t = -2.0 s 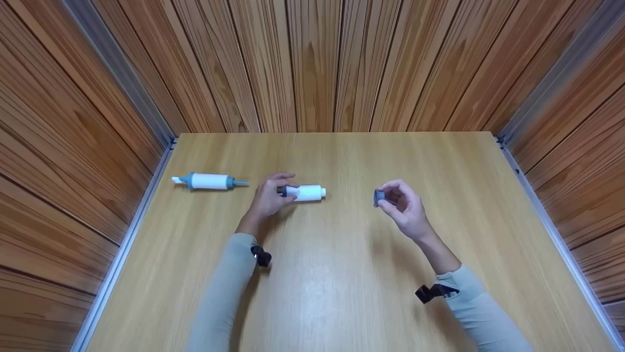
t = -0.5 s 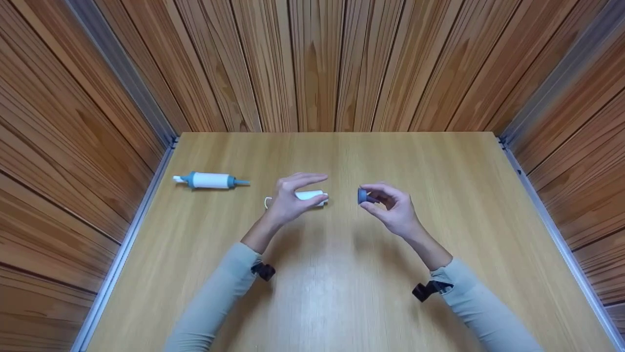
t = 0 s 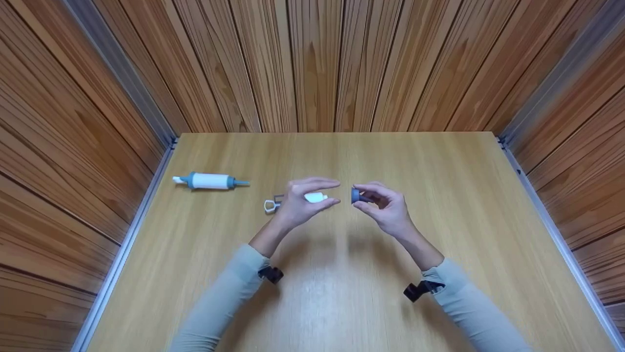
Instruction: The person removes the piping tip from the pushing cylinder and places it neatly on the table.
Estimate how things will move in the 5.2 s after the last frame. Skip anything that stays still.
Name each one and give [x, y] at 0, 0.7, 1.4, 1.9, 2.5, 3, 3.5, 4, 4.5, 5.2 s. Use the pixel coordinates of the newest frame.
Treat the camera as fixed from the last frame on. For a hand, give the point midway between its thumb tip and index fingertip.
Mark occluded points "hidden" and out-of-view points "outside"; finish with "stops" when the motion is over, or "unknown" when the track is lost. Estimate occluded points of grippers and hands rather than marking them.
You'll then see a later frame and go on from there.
gray coupler ring: [355, 196] [349, 195] [342, 192] [342, 192] [344, 194] [346, 195] [343, 190] [348, 193] stops
gray piping tip: [363, 197] [357, 198] [352, 195] [351, 195] [351, 195] [340, 194] [350, 192] stops

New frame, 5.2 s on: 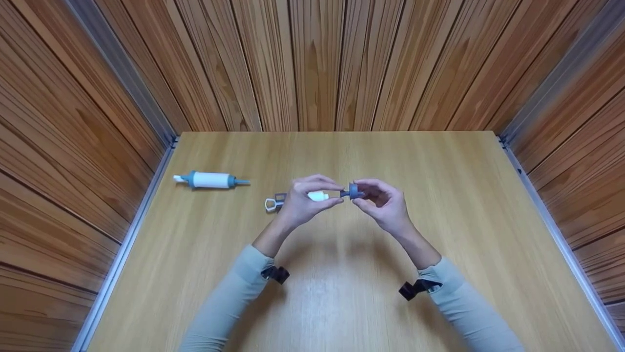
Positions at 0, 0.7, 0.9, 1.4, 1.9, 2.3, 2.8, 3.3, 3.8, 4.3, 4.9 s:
gray coupler ring: [353, 191] [369, 191] [375, 190] [385, 184] [397, 176] [403, 176] [409, 178] [411, 184] [414, 191] [412, 195] [412, 197]
gray piping tip: [347, 193] [349, 193] [351, 192] [362, 176] [372, 166] [373, 168] [368, 167] [377, 180] [379, 191] [373, 196] [372, 196]
left hand: [347, 195] [344, 195] [346, 195] [357, 179] [368, 168] [371, 170] [366, 169] [376, 181] [377, 192] [372, 197] [372, 197]
right hand: [361, 193] [375, 194] [380, 194] [392, 187] [404, 179] [410, 179] [415, 181] [417, 187] [420, 192] stops

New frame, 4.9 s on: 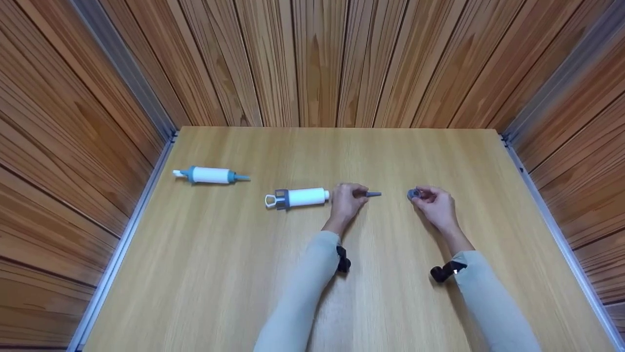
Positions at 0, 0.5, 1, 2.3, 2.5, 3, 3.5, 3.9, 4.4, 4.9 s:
left hand: [372, 194] [373, 194] [373, 191] [343, 169] [335, 167] [311, 164] [289, 162] [268, 163] [247, 164] [236, 168]
right hand: [420, 194] [419, 194] [420, 192] [401, 182] [395, 181] [379, 186] [366, 191] [365, 197] [372, 201] [378, 199]

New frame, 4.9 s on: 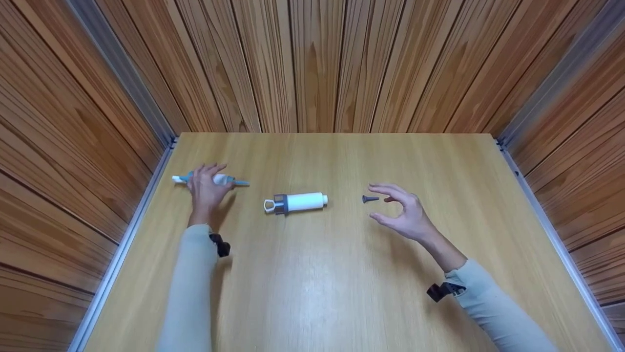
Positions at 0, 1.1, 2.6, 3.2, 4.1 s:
white piping syringe with blue ends: [217, 180] [213, 184] [215, 188] [215, 182] [232, 183]
left hand: [235, 174] [225, 186] [222, 188] [222, 184] [242, 183]
right hand: [375, 203] [391, 196] [397, 192] stops

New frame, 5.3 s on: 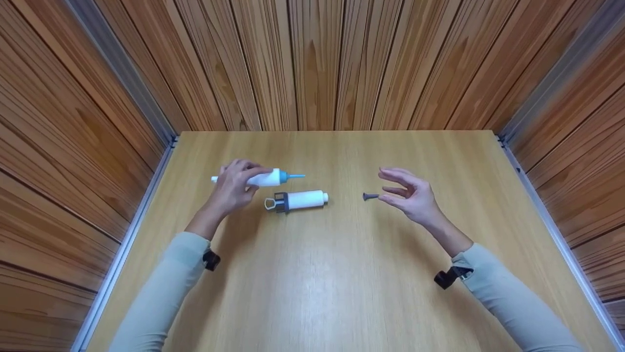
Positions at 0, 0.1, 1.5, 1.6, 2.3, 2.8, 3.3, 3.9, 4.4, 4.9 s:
white piping syringe with blue ends: [261, 178] [265, 178] [301, 177] [304, 177] [319, 179] [325, 184] [327, 185] [329, 189] [330, 193] [331, 196]
left hand: [271, 180] [274, 180] [310, 180] [313, 179] [328, 181] [334, 185] [334, 187] [325, 191] [324, 196] [326, 200]
right hand: [387, 186] [385, 186] [365, 184] [364, 184] [355, 185] [352, 186] [354, 188] [361, 190] [362, 195] [363, 198]

